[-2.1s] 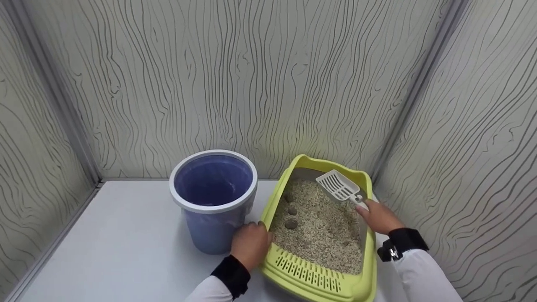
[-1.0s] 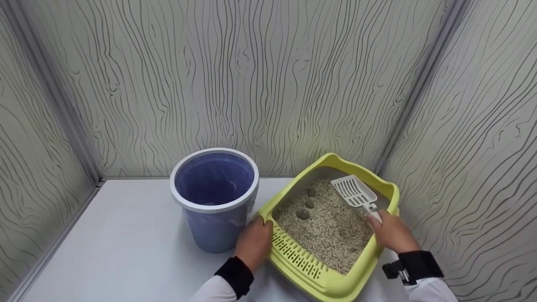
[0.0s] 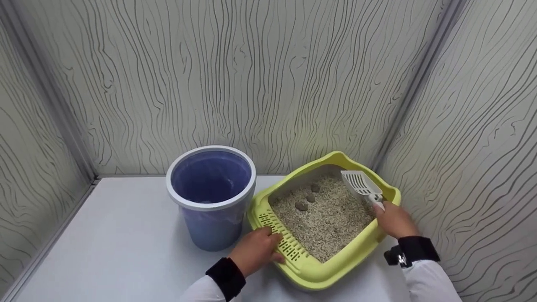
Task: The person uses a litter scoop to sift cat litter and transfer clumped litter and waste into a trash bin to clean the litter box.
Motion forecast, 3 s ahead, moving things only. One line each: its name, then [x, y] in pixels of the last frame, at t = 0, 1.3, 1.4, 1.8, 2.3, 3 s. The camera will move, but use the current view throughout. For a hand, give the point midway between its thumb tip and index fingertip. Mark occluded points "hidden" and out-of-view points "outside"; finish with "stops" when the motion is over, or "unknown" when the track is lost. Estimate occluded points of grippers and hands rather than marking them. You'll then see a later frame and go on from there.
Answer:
white slotted litter scoop: [363, 185] [367, 189] [366, 190] [365, 195] [363, 194] [347, 186]
left hand: [290, 257] [304, 270] [304, 268] [291, 257] [290, 253] [248, 240]

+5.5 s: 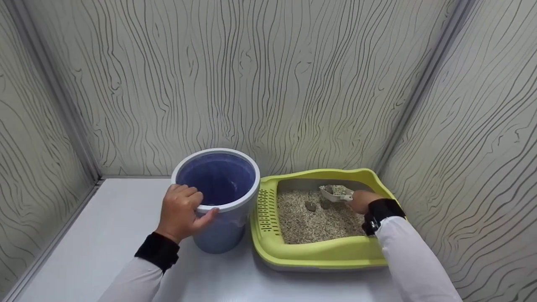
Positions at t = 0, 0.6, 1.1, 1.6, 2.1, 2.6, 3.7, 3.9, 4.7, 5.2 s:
white slotted litter scoop: hidden [338, 190] [335, 186] [333, 189] [328, 192] [327, 192] [327, 195] [326, 195] [327, 193] [322, 184]
small gray litter clump: hidden [327, 185] [326, 182] [324, 190] [319, 199] [319, 199] [319, 198] [319, 198] [317, 198] [312, 189]

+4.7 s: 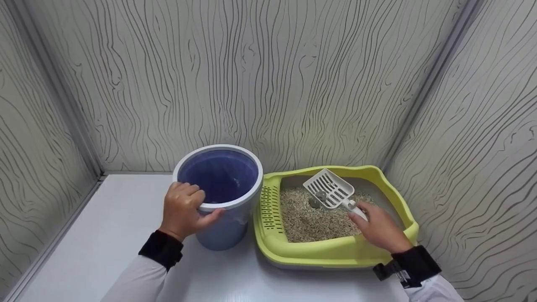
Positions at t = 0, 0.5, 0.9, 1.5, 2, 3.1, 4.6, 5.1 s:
white slotted litter scoop: [331, 190] [326, 182] [297, 160] [238, 159] [234, 163] [339, 182] hidden hidden
small gray litter clump: [321, 196] [316, 187] [287, 166] [234, 174] hidden hidden hidden hidden
right hand: [355, 221] [351, 211] [325, 193] [272, 184] [268, 185] [364, 200] unknown

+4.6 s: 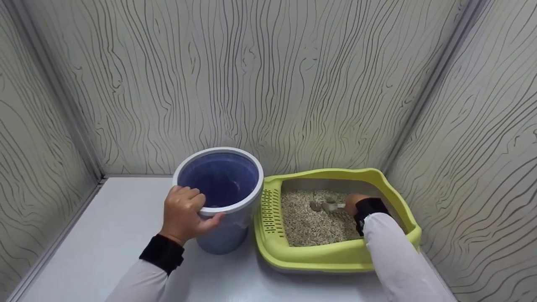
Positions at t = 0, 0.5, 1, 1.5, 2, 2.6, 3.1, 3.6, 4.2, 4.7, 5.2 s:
white slotted litter scoop: hidden hidden hidden [341, 190] [342, 186] [334, 194] [328, 197] [329, 198] [332, 193] [333, 196] [328, 191]
small gray litter clump: hidden hidden hidden [332, 187] [331, 182] [320, 198] [319, 195] [332, 195] [334, 186] [334, 189] [329, 183]

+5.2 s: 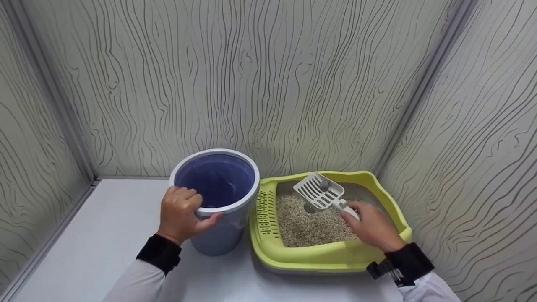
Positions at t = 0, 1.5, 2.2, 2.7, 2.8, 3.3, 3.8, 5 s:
white slotted litter scoop: [322, 192] [233, 166] [236, 164] [270, 159] [281, 160] [317, 178] [325, 201] [314, 215]
right hand: [348, 220] [264, 185] [268, 183] [303, 184] [314, 186] [346, 200] [355, 217] [339, 221]

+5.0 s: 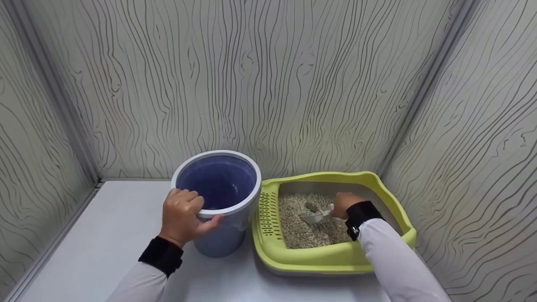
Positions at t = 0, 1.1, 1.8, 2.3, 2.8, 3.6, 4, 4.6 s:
white slotted litter scoop: [316, 216] [307, 208] [311, 200] [320, 195] [325, 197] [319, 200] [317, 205] [317, 205]
larger oval gray litter clump: [311, 206] [307, 201] [306, 194] [313, 188] [323, 193] [307, 206] [308, 207] [313, 200]
right hand: [343, 222] [327, 220] [335, 217] [344, 221] [347, 228] [346, 231] [343, 233] [342, 234]

